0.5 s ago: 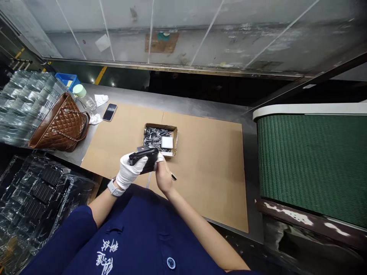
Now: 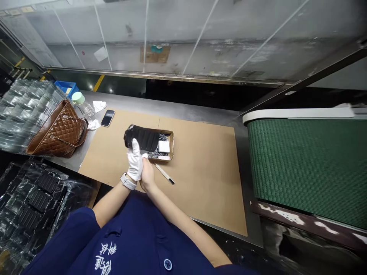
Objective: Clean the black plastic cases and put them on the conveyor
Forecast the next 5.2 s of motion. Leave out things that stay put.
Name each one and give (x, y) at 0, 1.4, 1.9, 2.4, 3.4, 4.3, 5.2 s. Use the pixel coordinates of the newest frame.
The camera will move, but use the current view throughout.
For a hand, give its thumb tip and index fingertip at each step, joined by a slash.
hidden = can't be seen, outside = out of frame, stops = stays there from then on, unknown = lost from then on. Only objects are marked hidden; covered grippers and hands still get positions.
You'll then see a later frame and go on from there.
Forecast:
black ribbed plastic case: (142, 139) (115, 159) (123, 154) (142, 150) (153, 155) (146, 150) (128, 164)
white wiping cloth: (144, 156) (162, 133) (157, 144) stops
left hand: (144, 147)/(135, 136) (101, 147)/(113, 151) (123, 138)/(128, 148) (137, 146)/(150, 146) (153, 156)/(160, 151) (142, 142)/(153, 136) (114, 152)/(129, 146)
right hand: (142, 155)/(139, 153) (158, 130)/(153, 135) (134, 168)/(129, 168) (141, 170)/(152, 144) (162, 169)/(170, 148) unknown

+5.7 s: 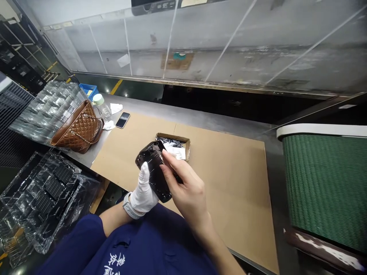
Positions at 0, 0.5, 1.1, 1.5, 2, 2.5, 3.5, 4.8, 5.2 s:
black ribbed plastic case: (155, 170) (157, 172) (156, 173) (156, 173) (156, 174) (154, 171) (145, 208) hidden (149, 200)
white sponge block: (181, 154) (181, 154) (181, 154) (181, 154) (181, 154) (179, 154) (175, 154) (149, 168) (153, 185)
white utility knife: (175, 173) (178, 176) (167, 167) (160, 166) (162, 166) (184, 172) (170, 200) stops
left hand: (143, 160)/(165, 158) (146, 160)/(169, 155) (146, 163)/(169, 159) (146, 163)/(166, 157) (146, 164)/(166, 158) (151, 163)/(161, 155) (148, 199)/(148, 198) unknown
right hand: (164, 167)/(160, 150) (167, 170)/(163, 153) (167, 172)/(160, 150) (161, 172)/(153, 151) (165, 171)/(155, 153) (166, 156)/(166, 164) (171, 157)/(171, 159) (150, 173)/(141, 163) (156, 193)/(144, 182)

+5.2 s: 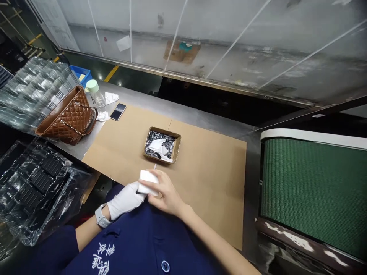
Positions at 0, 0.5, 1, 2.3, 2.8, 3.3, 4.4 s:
black ribbed plastic case: (144, 196) (140, 192) (135, 202) (132, 203) (133, 197) (133, 190) (131, 159)
white sponge block: (149, 182) (150, 178) (143, 187) (142, 191) (137, 191) (141, 178) (168, 147)
left hand: (148, 192)/(153, 191) (145, 194)/(148, 196) (141, 200)/(144, 202) (138, 204)/(141, 206) unknown
right hand: (152, 190)/(141, 179) (149, 191)/(140, 181) (144, 191)/(136, 178) (143, 194)/(137, 179) (139, 195)/(129, 182) (145, 181)/(137, 173) (165, 144)/(166, 143)

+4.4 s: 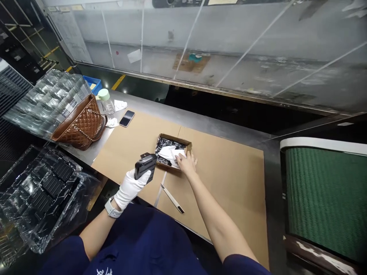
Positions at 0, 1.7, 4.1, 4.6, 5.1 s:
black ribbed plastic case: (146, 166) (93, 219) hidden hidden hidden
orange air blow gun: hidden (127, 235) (162, 214) (199, 274) outside
left hand: (151, 172)/(150, 165) (95, 221)/(95, 216) (18, 240)/(14, 235) (32, 226)/(29, 221) (145, 203)/(147, 192)
right hand: (177, 152)/(178, 150) (117, 236)/(128, 246) (154, 212)/(153, 209) unknown

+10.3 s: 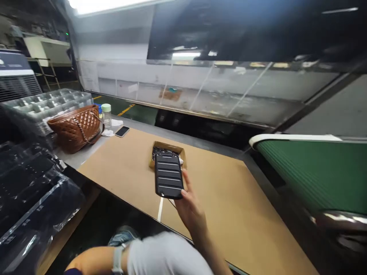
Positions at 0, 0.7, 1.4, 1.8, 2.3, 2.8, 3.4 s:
black ribbed plastic case: (169, 175) (159, 184) (160, 190) (147, 195) (145, 187) (146, 185) (157, 158)
right hand: (183, 188)/(183, 170) (175, 191)/(169, 185) (166, 192)/(163, 187) (152, 191)/(147, 179) (151, 204)/(155, 180) (149, 197)/(154, 178) (171, 169)/(159, 164)

